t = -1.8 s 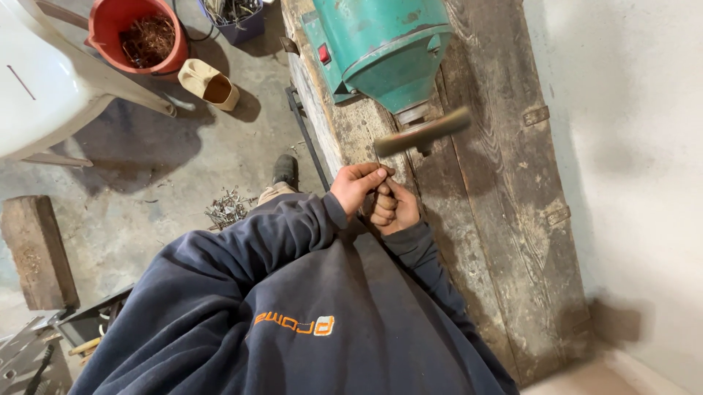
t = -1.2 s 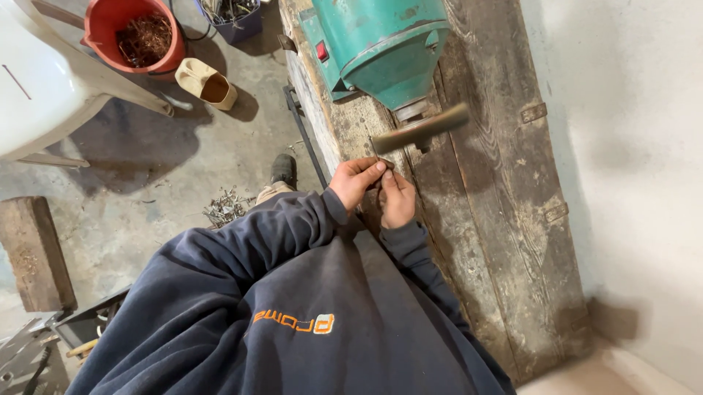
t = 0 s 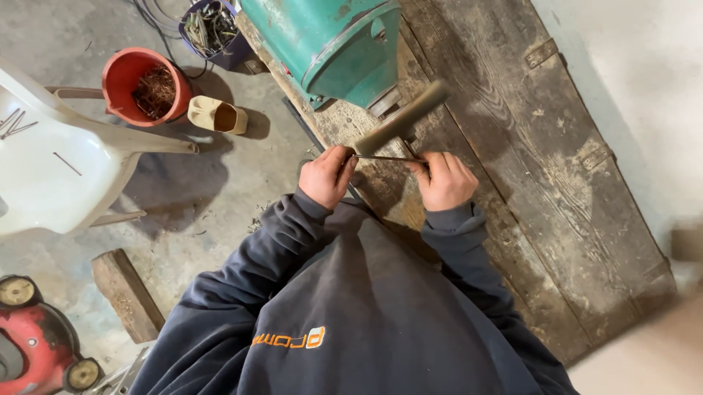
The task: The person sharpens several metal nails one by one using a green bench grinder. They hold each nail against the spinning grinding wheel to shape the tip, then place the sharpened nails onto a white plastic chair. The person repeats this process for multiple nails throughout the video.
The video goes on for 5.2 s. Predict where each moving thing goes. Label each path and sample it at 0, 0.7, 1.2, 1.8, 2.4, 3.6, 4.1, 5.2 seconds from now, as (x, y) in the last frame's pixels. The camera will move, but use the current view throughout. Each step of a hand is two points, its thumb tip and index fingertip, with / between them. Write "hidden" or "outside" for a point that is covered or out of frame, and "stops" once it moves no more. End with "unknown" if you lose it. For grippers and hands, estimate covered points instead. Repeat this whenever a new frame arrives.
left hand: (354, 161)/(352, 155) (351, 156)/(350, 153) (358, 158)/(355, 159) (353, 151)/(350, 164) (354, 144)/(352, 168) (359, 142)/(363, 163) (359, 145)/(360, 159) (350, 144)/(359, 159)
right hand: (407, 162)/(422, 157) (404, 163)/(418, 158) (410, 162)/(425, 161) (404, 162)/(419, 162) (410, 159)/(423, 161) (417, 161)/(423, 160) (415, 163)/(419, 163) (413, 160)/(413, 169)

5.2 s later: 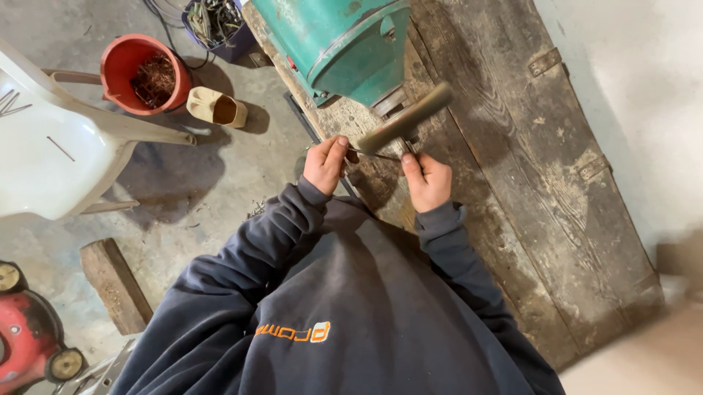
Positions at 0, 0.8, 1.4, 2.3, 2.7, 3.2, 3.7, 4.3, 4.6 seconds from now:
long metal nail: (376, 155) (372, 155) (365, 154) (373, 156) (365, 156) (374, 157) (361, 155) (375, 152) (364, 151)
left hand: (343, 141)/(353, 156) (342, 138)/(341, 150) (332, 139)/(333, 156) (341, 147)/(339, 156) (337, 144)/(333, 156) (347, 141)/(345, 160) (333, 134)/(334, 160) (343, 144)/(344, 158) (333, 140)/(335, 157)
right hand: (406, 156)/(406, 166) (409, 166)/(405, 168) (402, 161)/(400, 158) (409, 157)/(404, 164) (399, 156)/(392, 156) (408, 160)/(403, 161) (394, 160)/(394, 150) (405, 154)/(402, 160) (396, 153)/(392, 153)

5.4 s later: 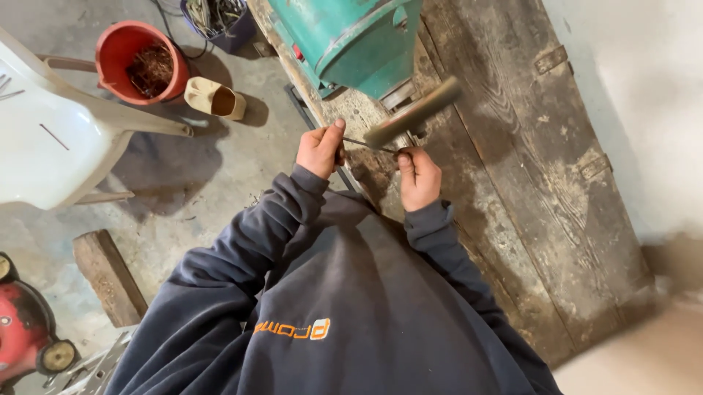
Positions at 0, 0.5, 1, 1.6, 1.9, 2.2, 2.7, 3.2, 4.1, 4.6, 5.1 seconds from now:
long metal nail: (370, 146) (367, 146) (369, 146) (373, 179) (370, 163) (380, 160) (380, 161) (381, 159) (380, 164) stops
left hand: (338, 120)/(340, 150) (334, 124)/(341, 143) (338, 125)/(345, 142) (345, 181)/(363, 197) (366, 178)/(377, 160) (379, 166)/(395, 161) (383, 167)/(396, 163) (381, 164)/(397, 160) (382, 171)/(397, 168) stops
right hand: (402, 154)/(402, 152) (399, 151)/(398, 142) (401, 148)/(392, 148) (363, 182)/(359, 174) (379, 176)/(377, 171) (385, 172)/(384, 163) (387, 172)/(385, 160) (394, 172)/(387, 177) (391, 175)/(386, 179) (397, 179)/(391, 185) (399, 177)/(395, 191)

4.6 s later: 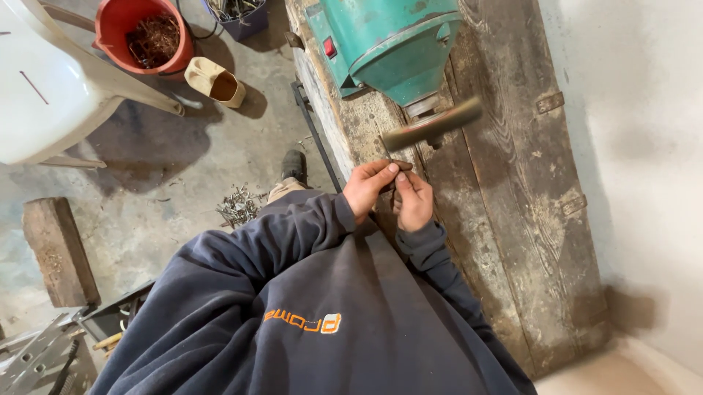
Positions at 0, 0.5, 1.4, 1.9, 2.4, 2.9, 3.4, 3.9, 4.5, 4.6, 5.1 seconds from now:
long metal nail: (391, 161) (391, 163) (393, 163) (391, 163) (388, 168) (388, 170) stops
left hand: (393, 168)/(407, 168) (393, 168)/(405, 168) (395, 167)/(406, 170) (393, 170)/(405, 174) (388, 169)/(402, 168) (391, 170)/(402, 170) (392, 171)/(395, 178) (386, 175)/(401, 172) (391, 177)/(397, 180) stops
right hand: (403, 176)/(396, 182) (405, 174)/(401, 188) (401, 179)/(392, 187) (404, 179)/(397, 194) (393, 188)/(393, 181) (401, 189)/(393, 193) (402, 187)/(393, 198) (403, 190)/(392, 203) (400, 194)/(389, 207) (399, 194)/(389, 207) (391, 198)/(381, 211)

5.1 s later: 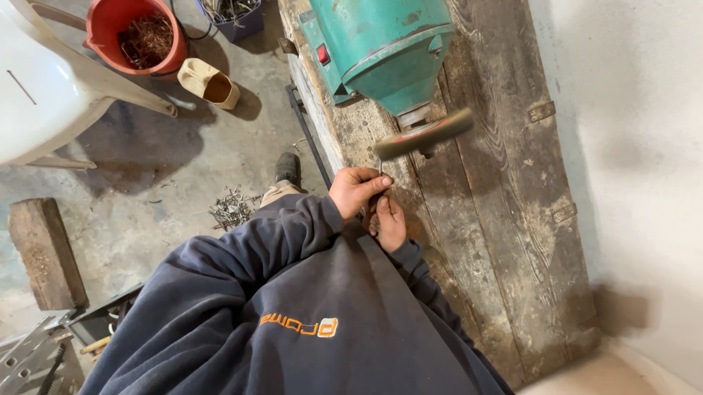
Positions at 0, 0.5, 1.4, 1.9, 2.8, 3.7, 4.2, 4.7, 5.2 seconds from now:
long metal nail: (380, 173) (337, 183) (113, 153) (98, 92) (11, 95) stops
long metal nail: (21, 87) (21, 87) (21, 87) (21, 87) outside (168, 188) (223, 151) (345, 98) (389, 85)
left hand: (387, 181)/(389, 185) (347, 179)/(355, 163) (140, 172)/(143, 171) (109, 108)/(109, 103) (108, 154)/(111, 149) (214, 183)/(236, 170) (264, 162)/(281, 158) (345, 127)/(355, 120) (357, 120)/(355, 116)
right hand: (385, 199)/(375, 212) (377, 209)/(370, 214) (284, 231)/(291, 225) (306, 261)/(313, 260) (187, 211)/(197, 194) (275, 207)/(278, 200) (297, 187)/(298, 181) (359, 134)/(363, 129) (388, 129)/(390, 126)

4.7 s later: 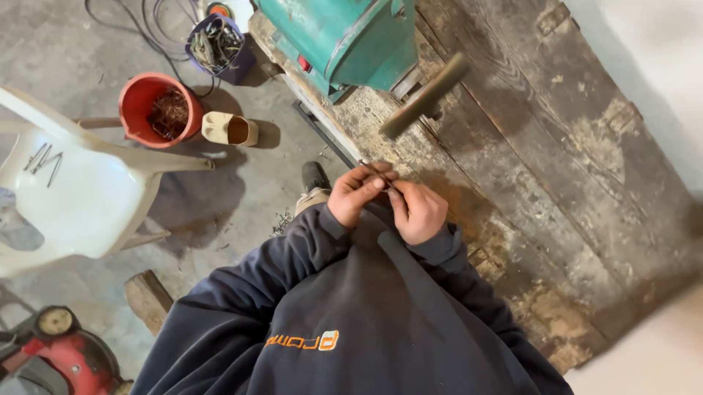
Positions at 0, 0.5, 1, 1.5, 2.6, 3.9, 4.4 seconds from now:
long metal nail: (378, 176) (402, 174) (407, 173) (405, 174) (421, 153) stops
left hand: (375, 182)/(384, 172) (387, 175)/(385, 170) (389, 169)/(388, 165) (383, 164)/(384, 165) (421, 160)/(436, 157) stops
right hand: (392, 189)/(396, 184) (422, 177)/(424, 173) (422, 180)/(423, 176) (427, 178)/(425, 179) (429, 165)/(435, 164) (433, 166)/(428, 175) (432, 162)/(425, 161)

